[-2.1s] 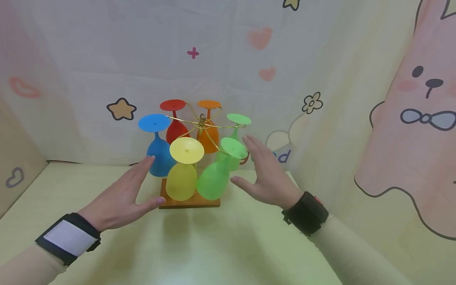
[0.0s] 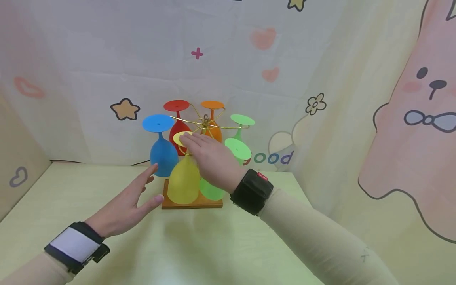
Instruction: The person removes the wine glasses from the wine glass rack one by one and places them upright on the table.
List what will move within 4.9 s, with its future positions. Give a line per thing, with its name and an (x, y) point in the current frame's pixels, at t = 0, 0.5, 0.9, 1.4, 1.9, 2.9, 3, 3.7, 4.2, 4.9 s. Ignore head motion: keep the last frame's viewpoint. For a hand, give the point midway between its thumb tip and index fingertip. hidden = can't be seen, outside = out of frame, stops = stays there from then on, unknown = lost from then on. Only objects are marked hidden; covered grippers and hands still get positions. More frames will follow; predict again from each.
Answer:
yellow plastic wine glass: (185, 176) (187, 175) (192, 176) (196, 179) (187, 187) (163, 240) (162, 241) (174, 212) stops
right hand: (194, 150) (199, 148) (208, 148) (207, 155) (196, 165) (193, 197) (194, 201) (195, 221) (195, 219) (190, 221)

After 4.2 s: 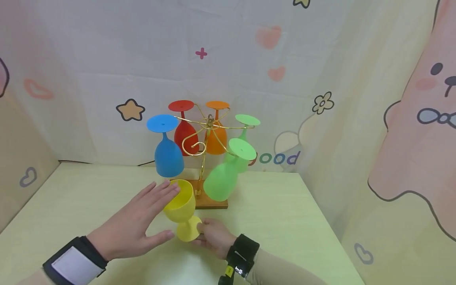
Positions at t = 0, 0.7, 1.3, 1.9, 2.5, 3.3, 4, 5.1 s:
yellow plastic wine glass: (182, 209) (180, 210) (151, 205) (100, 183) (74, 185) (60, 190) stops
left hand: (185, 205) (181, 211) (157, 203) (104, 179) (76, 176) (85, 167) (193, 157) (207, 152)
right hand: (200, 220) (194, 222) (229, 208) (252, 201) (253, 203) unknown

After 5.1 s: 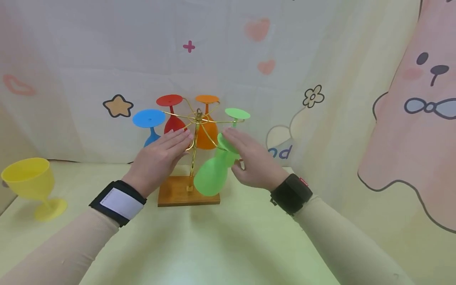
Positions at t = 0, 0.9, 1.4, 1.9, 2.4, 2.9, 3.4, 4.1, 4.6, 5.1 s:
green plastic wine glass: (214, 171) (213, 175) (213, 176) (221, 179) (218, 176) (214, 168) (216, 165) (246, 189) (235, 213) (230, 202)
left hand: (196, 147) (197, 147) (197, 148) (197, 148) (197, 148) (196, 148) (196, 148) (201, 148) (201, 163) (211, 193)
right hand: (234, 147) (232, 146) (231, 146) (226, 147) (223, 141) (224, 133) (231, 132) (260, 156) (257, 193) (240, 204)

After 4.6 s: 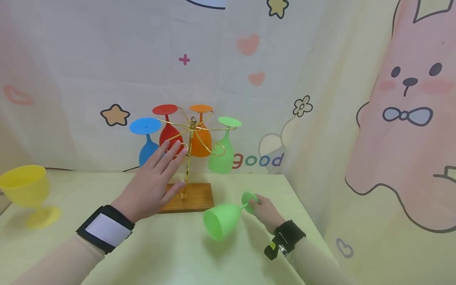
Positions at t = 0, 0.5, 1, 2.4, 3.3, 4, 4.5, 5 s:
green plastic wine glass: (227, 218) (222, 206) (211, 211) (168, 205) (103, 182) (97, 180) (100, 181) (99, 176)
left hand: (192, 166) (201, 195) (213, 215) (171, 206) (110, 185) (104, 181) (110, 177) (140, 162)
right hand: (249, 198) (232, 208) (219, 215) (231, 202) (242, 206) unknown

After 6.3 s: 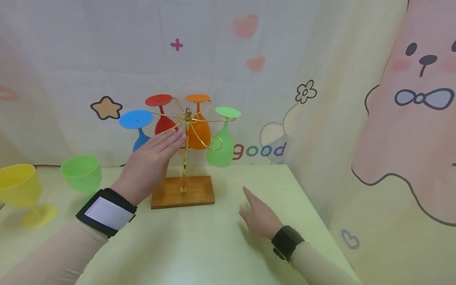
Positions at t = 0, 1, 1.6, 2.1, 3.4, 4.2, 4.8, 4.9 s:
left hand: (185, 147) (187, 147) (193, 142) (190, 144) stops
right hand: (244, 193) (225, 119) (228, 121) (229, 121) (233, 121) (236, 122) (222, 115) (221, 112)

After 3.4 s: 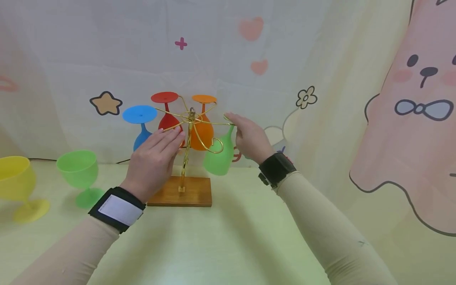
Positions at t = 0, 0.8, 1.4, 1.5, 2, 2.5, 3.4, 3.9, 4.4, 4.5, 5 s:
green plastic wine glass: (220, 152) (221, 153) (219, 148) (219, 144) (230, 143) (241, 160) (216, 210) (202, 208) (202, 201) (201, 202) (197, 205)
left hand: (188, 143) (189, 143) (188, 144) (187, 143) (187, 143) (189, 144) (189, 142) (183, 180) (198, 207) (200, 207) (201, 211)
right hand: (235, 122) (237, 124) (224, 116) (223, 113) (237, 115) (247, 130) (239, 187) (224, 197) (214, 202) (213, 203) (210, 207)

